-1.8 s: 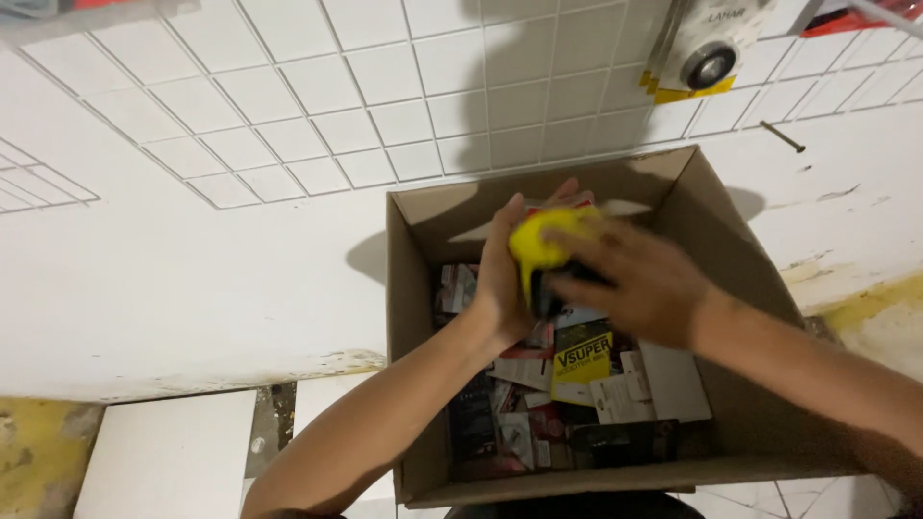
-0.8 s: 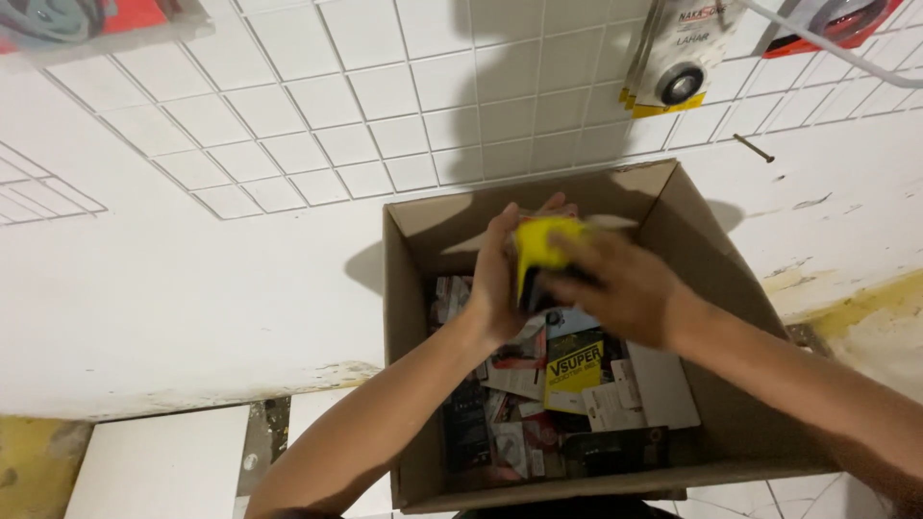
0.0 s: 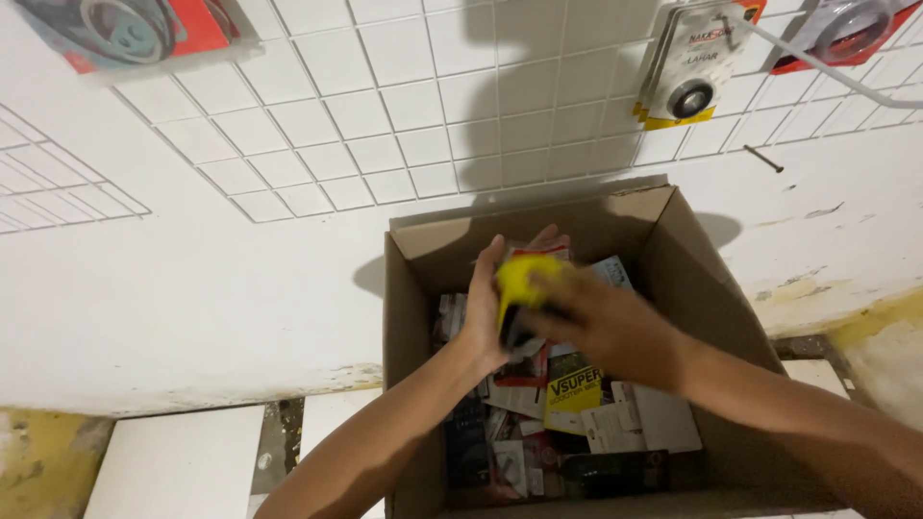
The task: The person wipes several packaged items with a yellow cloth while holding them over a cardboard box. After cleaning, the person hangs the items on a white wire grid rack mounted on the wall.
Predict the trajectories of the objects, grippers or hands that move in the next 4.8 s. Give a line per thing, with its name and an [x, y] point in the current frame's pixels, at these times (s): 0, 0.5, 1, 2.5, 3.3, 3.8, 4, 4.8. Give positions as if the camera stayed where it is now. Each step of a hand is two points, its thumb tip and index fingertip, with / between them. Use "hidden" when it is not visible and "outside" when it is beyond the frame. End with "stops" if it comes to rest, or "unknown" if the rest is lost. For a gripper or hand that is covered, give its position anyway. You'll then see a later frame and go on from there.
yellow and black cloth: [528, 293] [528, 289] [535, 258] [598, 248] [595, 270] [572, 311] [587, 270] [566, 271]
red and clear plastic parts packet: [537, 268] [535, 261] [517, 311] [545, 286] [531, 263] [532, 256] [526, 263] [527, 281]
left hand: [493, 242]/[547, 229] [496, 242]/[557, 242] [488, 245]/[539, 255] [510, 244]/[578, 241] [476, 226]/[540, 219] [481, 206]/[542, 213] [481, 208]/[547, 216] [500, 224]/[555, 227]
right hand: [553, 321]/[521, 315] [533, 329]/[506, 301] [538, 295]/[534, 292] [599, 262]/[594, 234] [592, 287]/[587, 260] [566, 343]/[557, 340] [584, 304]/[581, 282] [559, 317]/[562, 310]

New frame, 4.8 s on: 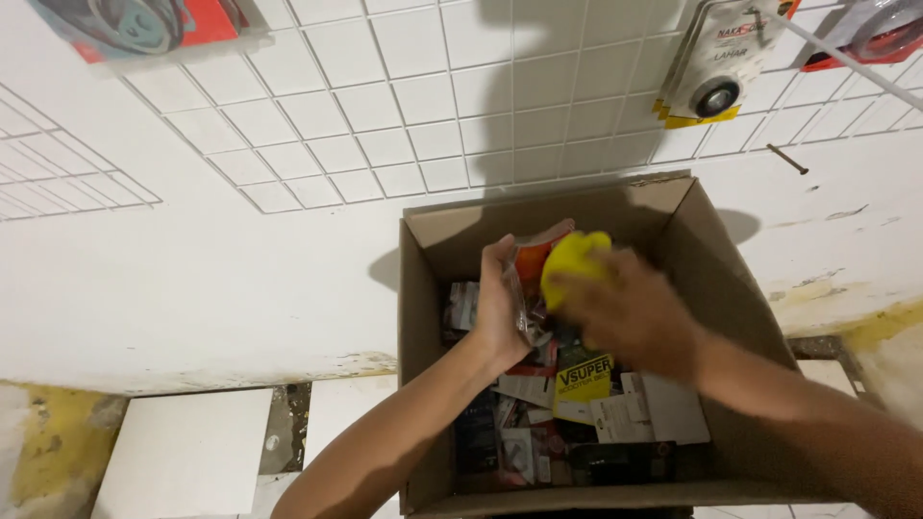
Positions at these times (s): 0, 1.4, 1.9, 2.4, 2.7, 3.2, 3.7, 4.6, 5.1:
yellow and black cloth: [574, 271] [573, 258] [601, 247] [584, 268] [612, 249] [584, 271] [605, 261] [637, 306] [636, 313]
red and clear plastic parts packet: [534, 281] [535, 287] [559, 301] [551, 322] [568, 299] [563, 297] [558, 295] [555, 259] [538, 251]
left hand: [507, 222]/[564, 225] [525, 233]/[549, 238] [536, 252]/[574, 266] [553, 244]/[575, 248] [549, 247]/[577, 258] [559, 249]/[580, 255] [545, 233]/[557, 260] [561, 209]/[562, 236] [534, 211]/[534, 223]
right hand: [565, 318]/[569, 312] [572, 292]/[567, 289] [595, 282]/[584, 266] [576, 335]/[557, 294] [604, 263]/[600, 250] [572, 313]/[559, 292] [604, 274]/[589, 256] [626, 291]/[615, 259] [621, 295]/[611, 264]

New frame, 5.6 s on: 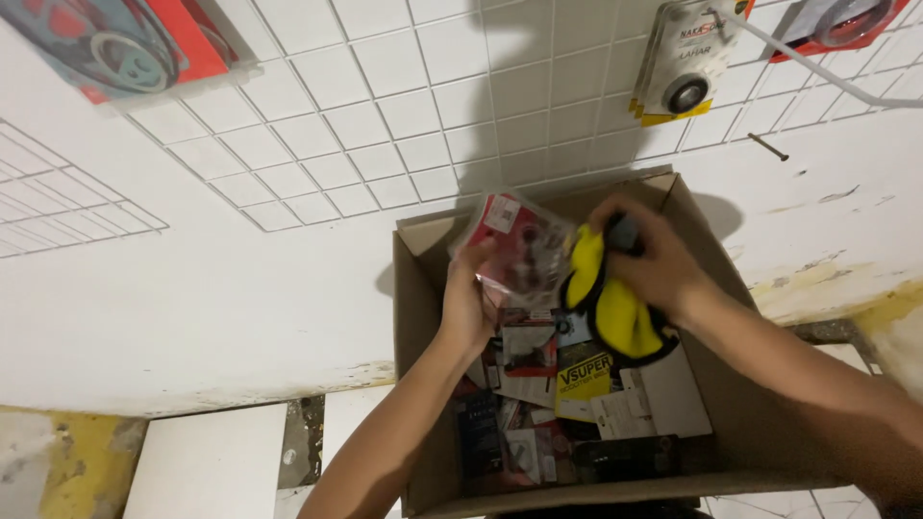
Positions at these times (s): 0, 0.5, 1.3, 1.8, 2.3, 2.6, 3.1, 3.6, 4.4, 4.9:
yellow and black cloth: [611, 291] [622, 265] [591, 274] [554, 265] [530, 295] [563, 271] [538, 283] [598, 242] [583, 249] [606, 258]
red and clear plastic parts packet: [515, 248] [534, 270] [502, 234] [508, 232] [535, 248] [525, 250] [534, 241] [526, 257] [531, 262] [527, 256]
left hand: [486, 233]/[497, 241] [539, 265]/[541, 275] [480, 228]/[483, 220] [492, 242]/[501, 238] [480, 248]/[522, 246] [468, 224]/[523, 226] [493, 230]/[532, 240] [478, 214]/[521, 232] [493, 237]/[513, 245] [488, 235]/[528, 230]
right hand: [606, 271]/[589, 232] [617, 244]/[594, 210] [572, 254]/[561, 212] [545, 299]/[557, 235] [520, 321]/[505, 312] [559, 286]/[549, 259] [533, 306]/[531, 269] [588, 245]/[597, 209] [573, 253]/[562, 235] [588, 244]/[590, 220]

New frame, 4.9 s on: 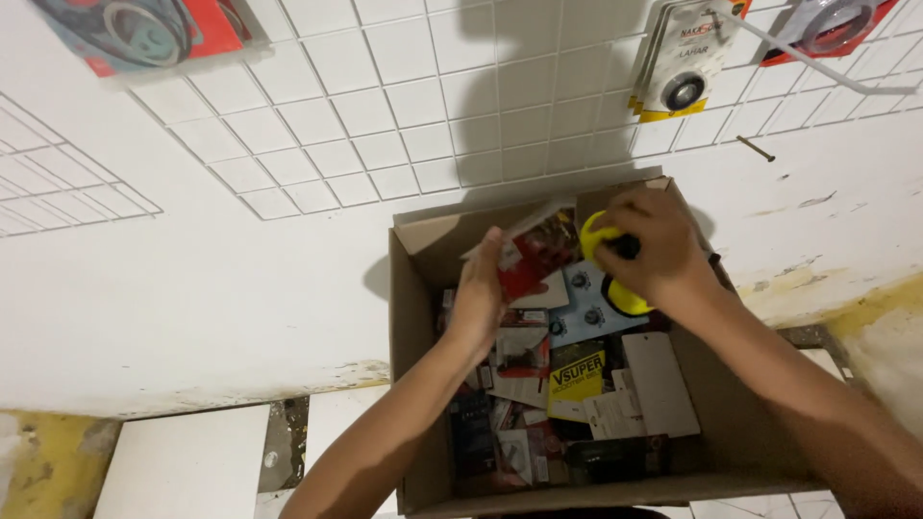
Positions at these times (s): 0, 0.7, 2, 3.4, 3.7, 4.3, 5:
yellow and black cloth: [611, 257] [527, 303] [534, 281] [538, 252] [516, 309] [534, 298] [536, 297]
red and clear plastic parts packet: [535, 252] [527, 266] [527, 254] [529, 305] [530, 253] [547, 249] [553, 250]
left hand: [498, 231]/[536, 227] [485, 226]/[535, 247] [502, 226]/[536, 242] [505, 246]/[543, 260] [480, 227]/[534, 233] [506, 231]/[553, 250] [522, 221]/[557, 244]
right hand: [594, 243]/[596, 219] [529, 335]/[526, 270] [550, 264]/[553, 241] [535, 292]/[521, 240] [517, 354]/[486, 344] [542, 320]/[511, 305] [555, 318]/[517, 294]

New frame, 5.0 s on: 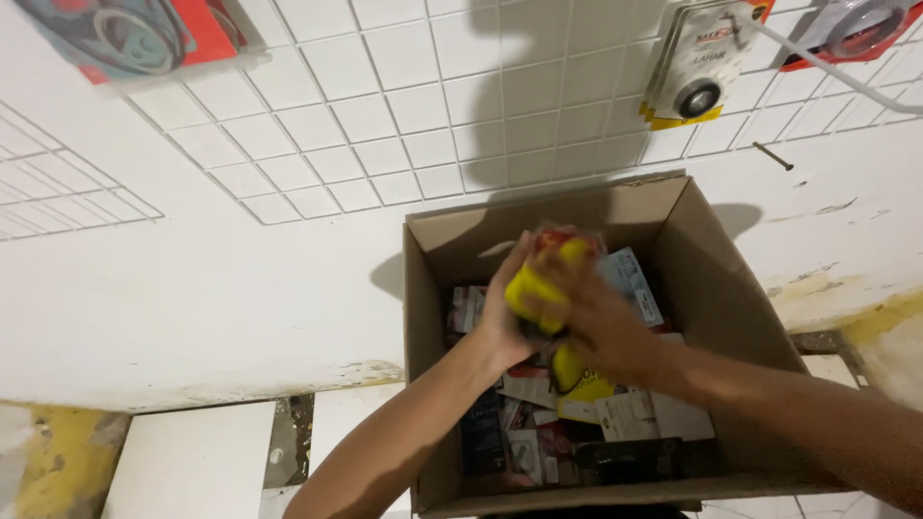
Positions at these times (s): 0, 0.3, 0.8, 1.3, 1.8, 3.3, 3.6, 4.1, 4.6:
yellow and black cloth: [545, 296] [576, 274] [579, 285] [565, 312] [572, 302] [603, 248] [599, 265] [572, 319] [563, 315]
red and clear plastic parts packet: [562, 248] [550, 302] [555, 270] [561, 237] [562, 226] [585, 239] [574, 213] [558, 220] [556, 208]
left hand: [532, 219]/[567, 242] [542, 215]/[568, 235] [549, 216]/[563, 246] [533, 222]/[572, 236] [553, 221]/[553, 220] [588, 246]/[584, 215] [578, 218]/[568, 198] [554, 212]/[546, 205] [537, 221]/[566, 217]
right hand: [564, 318]/[525, 293] [585, 267]/[550, 233] [583, 278]/[566, 236] [569, 297]/[577, 250] [573, 276]/[592, 245] [594, 216]/[619, 208] [587, 222]/[614, 219] [572, 264]/[582, 253] [570, 254]/[576, 216]

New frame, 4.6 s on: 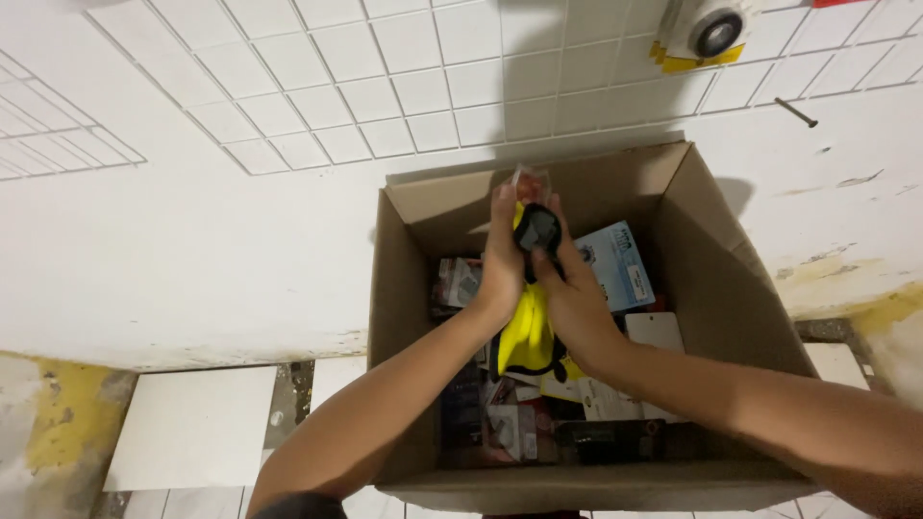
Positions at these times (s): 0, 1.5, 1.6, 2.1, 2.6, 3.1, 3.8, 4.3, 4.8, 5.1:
yellow and black cloth: [531, 300] [558, 266] [590, 261] [577, 259] [568, 281] [549, 304] [539, 307] [527, 322] [531, 309] [540, 302]
red and clear plastic parts packet: [529, 187] [545, 195] [558, 259] [555, 265] [557, 235] [559, 208] [552, 220] [547, 228] [557, 219] [543, 175]
left hand: [508, 200]/[541, 197] [522, 197]/[544, 207] [535, 200]/[572, 210] [575, 206]/[584, 205] [536, 214]/[573, 210] [532, 209]/[564, 213] [513, 217]/[543, 211] [529, 190]/[565, 191] [530, 208]/[547, 222] [513, 175]/[542, 181]
right hand: [540, 236]/[553, 198] [542, 253]/[542, 194] [567, 219]/[579, 153] [559, 230]/[530, 200] [544, 239]/[533, 188] [531, 267]/[521, 213] [536, 249]/[545, 189] [532, 290]/[526, 238] [542, 263]/[554, 206] [545, 236]/[560, 176]

